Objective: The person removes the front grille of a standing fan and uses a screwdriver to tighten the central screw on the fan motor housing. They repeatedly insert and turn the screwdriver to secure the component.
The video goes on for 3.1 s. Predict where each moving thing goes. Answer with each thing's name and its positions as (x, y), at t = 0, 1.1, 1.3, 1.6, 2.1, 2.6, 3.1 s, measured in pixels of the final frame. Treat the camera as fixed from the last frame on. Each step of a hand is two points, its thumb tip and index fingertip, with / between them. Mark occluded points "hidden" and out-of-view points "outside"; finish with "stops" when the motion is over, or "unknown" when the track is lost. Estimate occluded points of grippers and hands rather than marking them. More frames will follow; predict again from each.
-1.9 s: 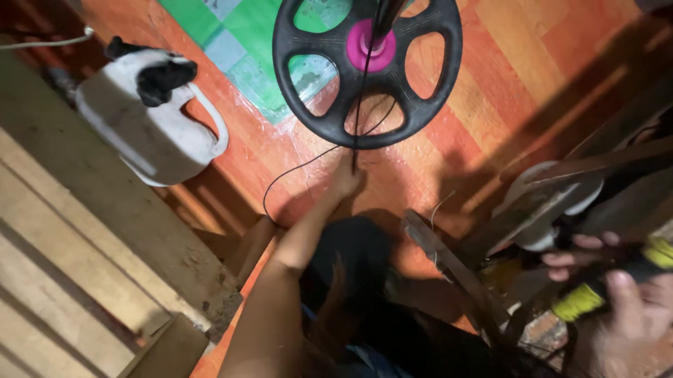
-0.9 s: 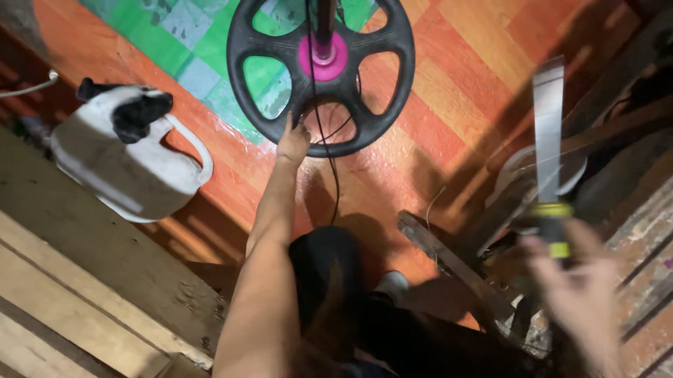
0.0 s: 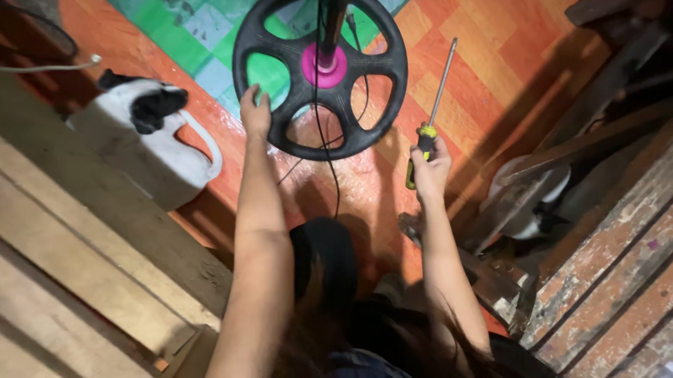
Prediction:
yellow and black screwdriver: (428, 130) (402, 114) (384, 102) (388, 100) (409, 117) (403, 138) (397, 147)
black standing fan without grille: (325, 63) (329, 47) (334, 45) (341, 36) stops
left hand: (266, 92)/(256, 82) (286, 111)/(264, 122) (302, 116)/(280, 127) (319, 120)/(300, 125) (360, 116)/(329, 103) (315, 59)/(308, 23) (298, 88)/(297, 78)
right hand: (413, 148)/(420, 131) (391, 131)/(395, 118) (374, 121)/(378, 106) (377, 118)/(381, 105) (398, 133)/(404, 121) (392, 153)/(403, 137) (382, 157)/(395, 143)

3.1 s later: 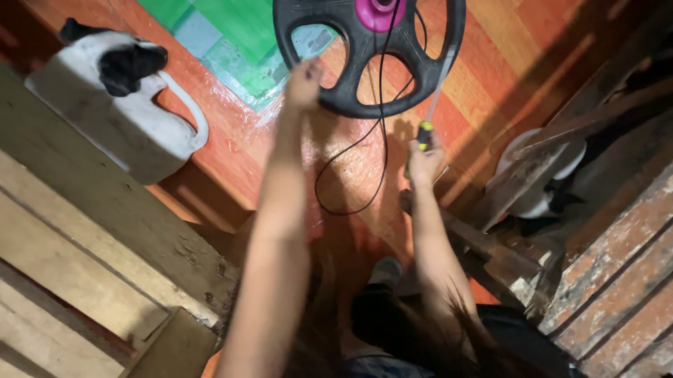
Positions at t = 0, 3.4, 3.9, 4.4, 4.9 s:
yellow and black screwdriver: (426, 126) (236, 69) (248, 77) (216, 90) (180, 98)
left hand: (321, 65)/(318, 56) (243, 68)/(240, 59) (250, 65)/(257, 65) (216, 79)/(214, 66) (184, 91)/(182, 81)

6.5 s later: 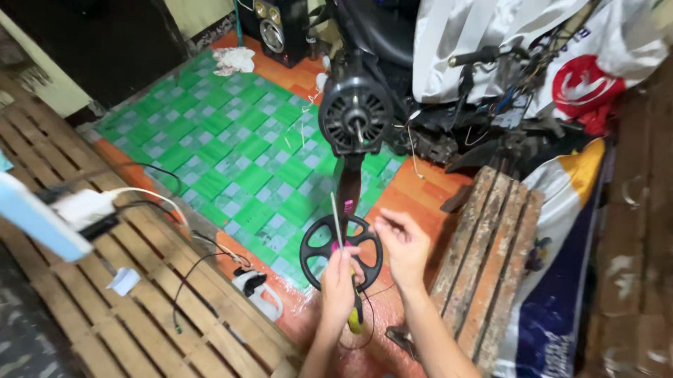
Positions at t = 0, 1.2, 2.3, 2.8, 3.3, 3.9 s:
yellow and black screwdriver: (344, 257) (370, 205) (339, 211) (428, 259) (467, 169) (391, 104)
black standing fan without grille: (350, 184) (350, 184) (350, 184) (350, 184) (350, 184) (339, 169)
small silver screw: hidden (396, 183) (366, 196) (311, 157) (309, 128) hidden
left hand: (345, 253)/(359, 252) (391, 198)/(391, 201) (358, 198)/(361, 197) (305, 156)/(305, 151) (303, 129)/(306, 127) (313, 83)/(311, 88)
right hand: (379, 226)/(382, 211) (406, 197)/(407, 171) (345, 256)/(359, 210) (434, 290)/(440, 257) (432, 188)/(433, 171) (368, 114)/(372, 109)

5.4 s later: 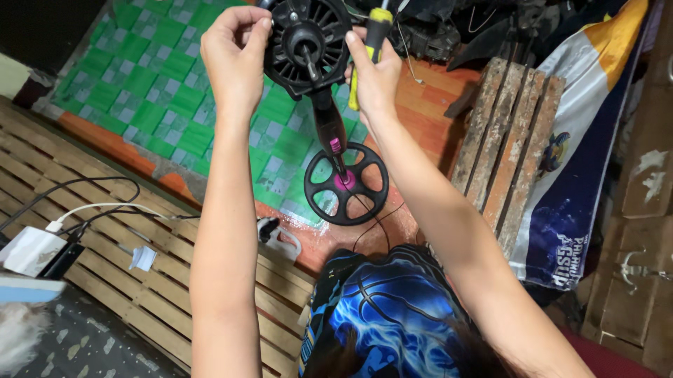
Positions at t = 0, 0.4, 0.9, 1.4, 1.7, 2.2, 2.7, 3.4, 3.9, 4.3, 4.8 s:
yellow and black screwdriver: (381, 17) (387, 25) (448, 223) (453, 264) (454, 270) (454, 271) (460, 269) (425, 232) (411, 163) (411, 137) (405, 122)
black standing fan without grille: (328, 121) (318, 104) stops
small silver screw: (271, 22) (263, 28) (346, 146) (352, 189) (353, 188) (351, 193) (351, 202) (349, 113) (348, 72) (349, 57) (337, 38)
left hand: (265, 19)/(265, 16) (257, 27)/(259, 24) (334, 149)/(337, 136) (340, 188)/(345, 177) (343, 188)/(348, 176) (343, 191)/(349, 183) (342, 198)/(348, 188) (352, 131)/(361, 117) (340, 69)/(347, 64) (340, 60)/(348, 53) (335, 49)/(344, 41)
right hand: (350, 37)/(352, 33) (362, 62)/(379, 43) (456, 260)/(467, 231) (472, 299)/(482, 267) (472, 304)/(483, 273) (472, 307)/(483, 275) (491, 299)/(490, 275) (435, 274)/(451, 247) (425, 209)/(431, 176) (429, 183)/(432, 152) (428, 169)/(426, 139)

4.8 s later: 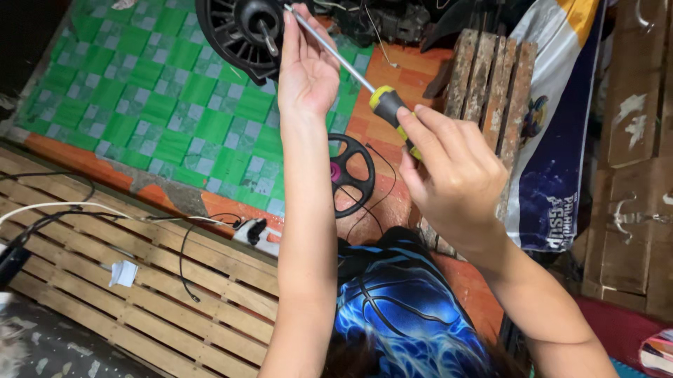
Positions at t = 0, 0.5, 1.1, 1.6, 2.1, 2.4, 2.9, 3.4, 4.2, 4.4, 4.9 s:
yellow and black screwdriver: (376, 94) (372, 97) (367, 100) (366, 100) (369, 103) (366, 104) (360, 103) (351, 101) (332, 95) (336, 92) (318, 106)
small silver screw: (287, 7) (292, 19) (304, 34) (305, 32) (306, 35) (306, 36) (307, 36) (306, 38) (301, 41) stops
left hand: (286, 21)/(296, 10) (289, 29)/(300, 22) (303, 39)/(314, 35) (303, 38)/(314, 36) (306, 40)/(313, 37) (306, 44)/(312, 41) (306, 44)/(313, 39) (305, 45)/(311, 43) (302, 45)/(308, 38) (302, 45)/(309, 39) (298, 46)/(305, 42)
right hand: (410, 148)/(404, 112) (409, 156)/(396, 115) (407, 160)/(391, 115) (407, 160)/(390, 117) (410, 163)/(392, 121) (408, 165)/(390, 123) (402, 162)/(384, 122) (390, 160)/(380, 119) (379, 165)/(380, 112) (380, 150)/(398, 112) (351, 180)/(367, 135)

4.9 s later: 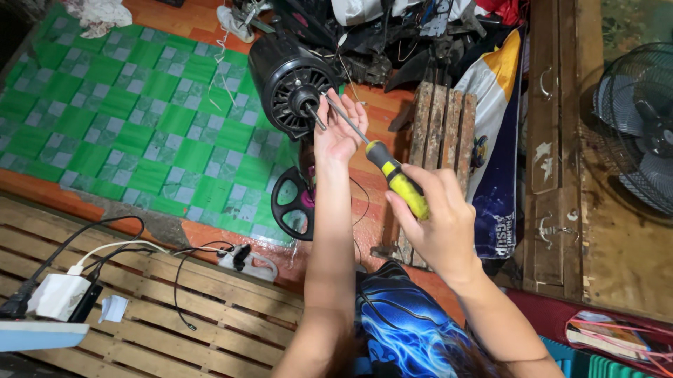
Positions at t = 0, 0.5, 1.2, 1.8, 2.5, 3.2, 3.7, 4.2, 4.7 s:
right hand: (391, 195)/(409, 164) (392, 194)/(405, 162) (389, 188)/(409, 151) (391, 194)/(410, 153) (391, 177)/(412, 151) (396, 189)/(412, 148) (398, 183)/(418, 144) (395, 186)/(414, 150) (397, 181)/(414, 149)

